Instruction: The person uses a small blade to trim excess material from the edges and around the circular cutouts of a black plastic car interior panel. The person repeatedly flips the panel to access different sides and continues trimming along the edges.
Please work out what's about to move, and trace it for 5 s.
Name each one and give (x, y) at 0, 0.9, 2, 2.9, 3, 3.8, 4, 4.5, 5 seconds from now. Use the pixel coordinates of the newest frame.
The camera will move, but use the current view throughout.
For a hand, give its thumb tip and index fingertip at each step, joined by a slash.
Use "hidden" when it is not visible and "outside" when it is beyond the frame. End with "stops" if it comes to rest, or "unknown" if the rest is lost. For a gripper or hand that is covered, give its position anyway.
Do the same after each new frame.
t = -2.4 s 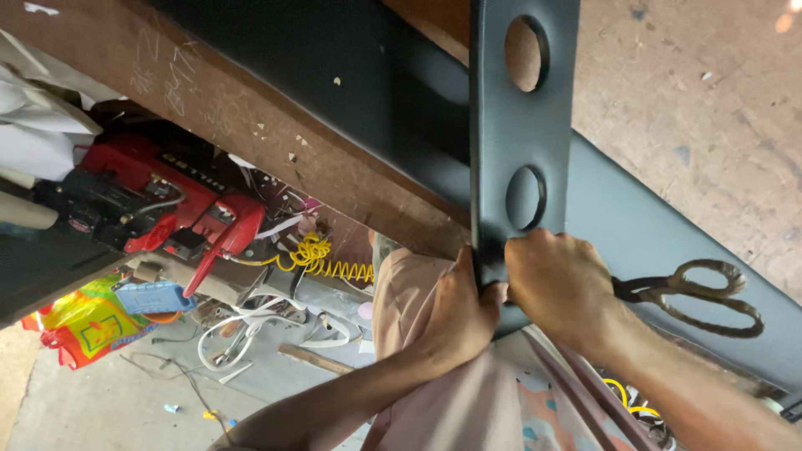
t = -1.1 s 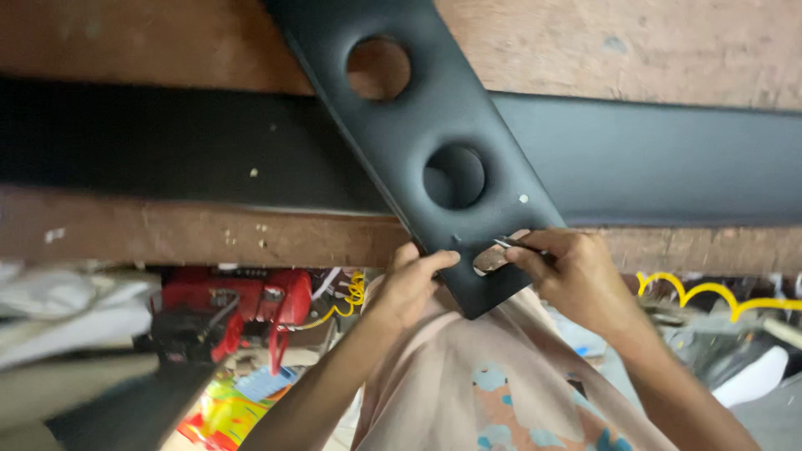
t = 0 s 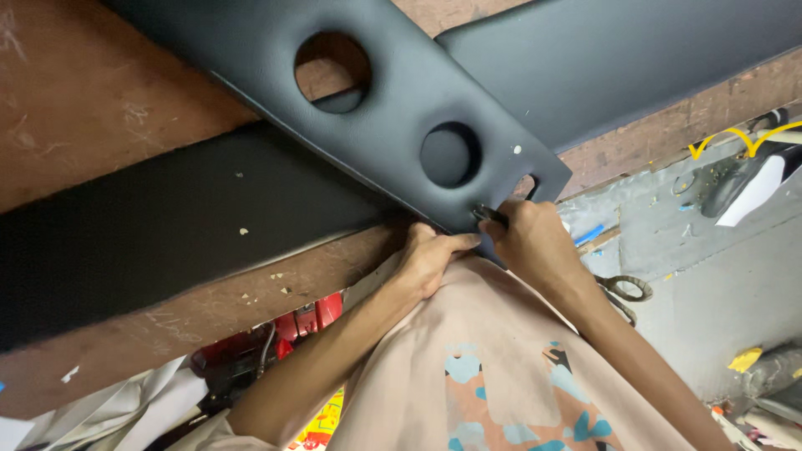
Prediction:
black panel with circular cutouts: (395, 115) (396, 118) (394, 112) (396, 109) (393, 110) (386, 101) (382, 101) (365, 88) (326, 105)
large metal scissors: (604, 284) (591, 280) (573, 310) (568, 301) (570, 302) (605, 303) (609, 296) (616, 274) (588, 248)
left hand: (475, 239)/(473, 223) (476, 239)/(475, 226) (472, 240)/(474, 227) (473, 238)/(474, 224) (475, 238)/(475, 228) (478, 252)/(481, 241) (474, 256)/(477, 240) (456, 270)/(458, 255) (416, 293)/(422, 259)
right hand: (486, 221)/(500, 223) (480, 218)/(499, 225) (478, 218)/(494, 230) (477, 218)/(495, 228) (479, 221)/(495, 230) (489, 226)/(510, 235) (488, 229)/(510, 235) (478, 232)/(503, 234) (448, 254)/(462, 242)

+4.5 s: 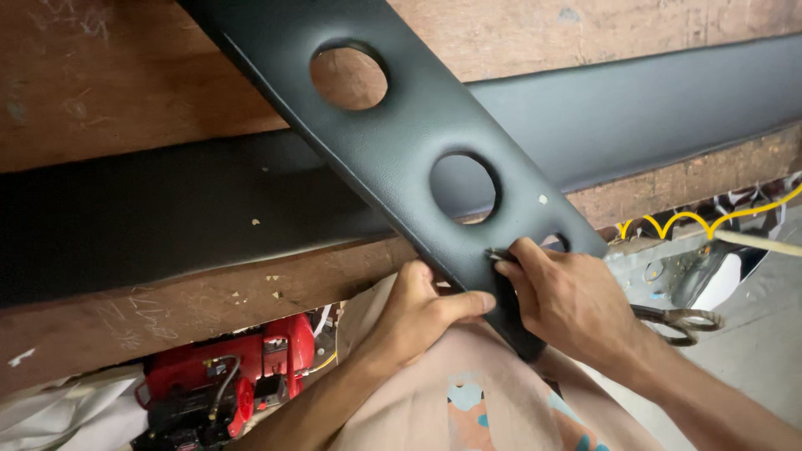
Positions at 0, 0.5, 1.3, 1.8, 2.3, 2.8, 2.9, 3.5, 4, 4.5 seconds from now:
black panel with circular cutouts: (407, 132) (376, 144) (348, 130) (322, 147) (299, 153) (307, 147) (307, 146) (310, 141) (310, 142) (326, 127)
large metal scissors: (639, 313) (616, 286) (523, 158) (425, 118) (378, 97) (370, 97) (392, 82) (410, 61) (382, 72) (404, 60)
left hand: (484, 303)/(484, 288) (449, 322)/(453, 290) (376, 339)/(401, 289) (361, 340)/(386, 299) (353, 338)/(381, 294) (357, 329)/(386, 291) (356, 328)/(385, 284) (358, 323)/(391, 282) (364, 323)/(389, 287) (367, 316)/(397, 262)
right hand: (505, 267)/(529, 271) (477, 286)/(492, 275) (439, 275)/(441, 254) (416, 271)/(401, 249) (411, 249)/(399, 228) (408, 240)/(389, 230) (426, 234)/(404, 227) (442, 207)/(418, 224) (431, 216)/(420, 221) (430, 211)/(404, 204)

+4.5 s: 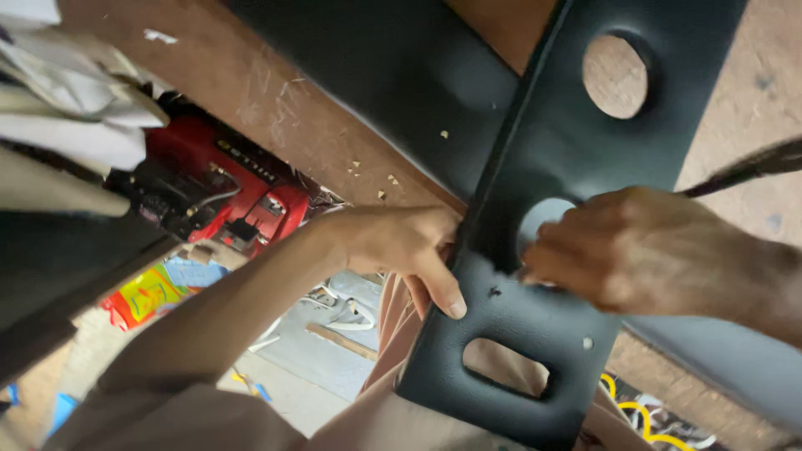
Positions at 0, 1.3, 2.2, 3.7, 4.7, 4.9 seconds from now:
black panel with circular cutouts: (581, 158) (634, 168) (638, 160) (644, 161) stops
large metal scissors: (697, 190) (773, 333) (670, 191) (755, 256) (731, 284) (717, 309)
left hand: (457, 311)/(491, 285) (511, 301)/(514, 288) (506, 304)/(514, 288) (522, 290)/(524, 278) stops
right hand: (563, 283)/(552, 259) (584, 290)/(566, 278) (553, 288)/(575, 269) (581, 295)/(581, 276) (550, 303)/(565, 294) (551, 305)/(564, 304)

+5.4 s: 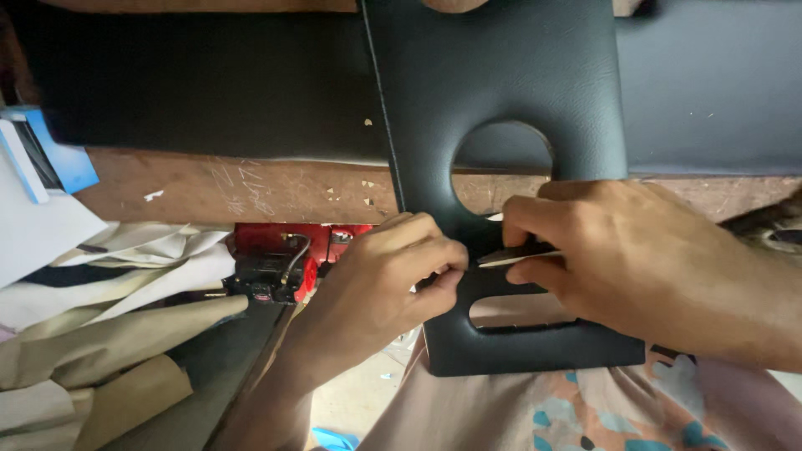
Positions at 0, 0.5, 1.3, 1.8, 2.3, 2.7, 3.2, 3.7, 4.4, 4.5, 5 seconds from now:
black panel with circular cutouts: (489, 73) (504, 79) (527, 103) (529, 108) (528, 106) (531, 107) (527, 108) (527, 102) (526, 102) (526, 102) (498, 91)
large metal scissors: (742, 228) (721, 219) (723, 300) (711, 323) (698, 333) (686, 348) (673, 340) (670, 335) (653, 248) (671, 232) (657, 237)
left hand: (452, 283)/(455, 269) (457, 283)/(464, 268) (476, 269)/(473, 270) (479, 269)/(477, 267) (478, 263)/(475, 259) (478, 270)/(478, 266) (470, 263)/(469, 257) (474, 263)/(471, 260) (356, 207)/(360, 194) (388, 268)/(387, 223) (437, 271)/(459, 263)
right hand: (513, 283)/(523, 245) (513, 283)/(527, 262) (494, 309)/(526, 279) (498, 296)/(519, 272) (503, 288)/(526, 276) (504, 297)/(535, 279) (487, 286)/(518, 272) (490, 284)/(519, 269) (604, 236)/(644, 222) (633, 218)/(663, 212) (632, 243)/(646, 223)

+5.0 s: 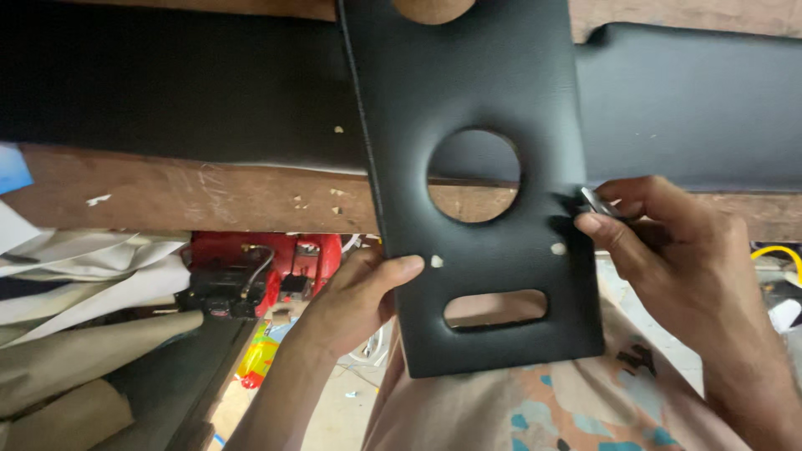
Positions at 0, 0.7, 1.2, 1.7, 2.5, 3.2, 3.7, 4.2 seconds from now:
large metal scissors: (619, 218) (614, 250) (627, 259) (642, 271) (649, 268) (554, 265) (668, 300) (656, 279)
left hand: (410, 263)/(432, 253) (513, 265)/(514, 244) (546, 296)/(560, 253) (565, 258)/(560, 248) (348, 163)/(333, 119) (427, 265)/(452, 246) (433, 268)/(454, 254) (445, 281)/(456, 248)
right hand: (596, 225)/(608, 204) (568, 257)/(559, 252) (579, 261)/(549, 245) (577, 265)/(553, 253) (641, 215)/(614, 222) (552, 278)/(538, 279) (463, 264)/(483, 243) (460, 257)/(484, 250)

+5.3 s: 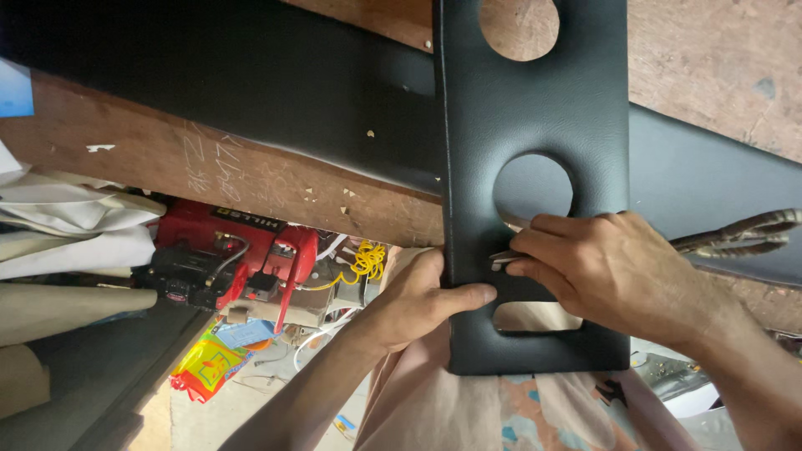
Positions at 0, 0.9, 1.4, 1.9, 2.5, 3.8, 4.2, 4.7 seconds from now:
black panel with circular cutouts: (531, 108) (537, 119) (541, 125) (542, 127) (546, 126) (539, 114) (522, 116) (555, 116)
large metal scissors: (683, 246) (659, 200) (726, 235) (726, 288) (682, 337) (729, 334) (720, 246) (663, 182)
left hand: (489, 296)/(492, 273) (490, 300)/(496, 272) (476, 280)/(508, 255) (502, 276)/(496, 274) (499, 284)/(505, 275) (495, 280)/(499, 272) (503, 282)/(480, 271) (496, 279)/(485, 279)
right hand: (510, 275)/(517, 252) (526, 279)/(517, 256) (555, 281)/(558, 258) (543, 287)/(556, 274) (519, 296)/(546, 278) (555, 284)/(572, 268) (547, 258)/(551, 242) (532, 268)/(531, 245)

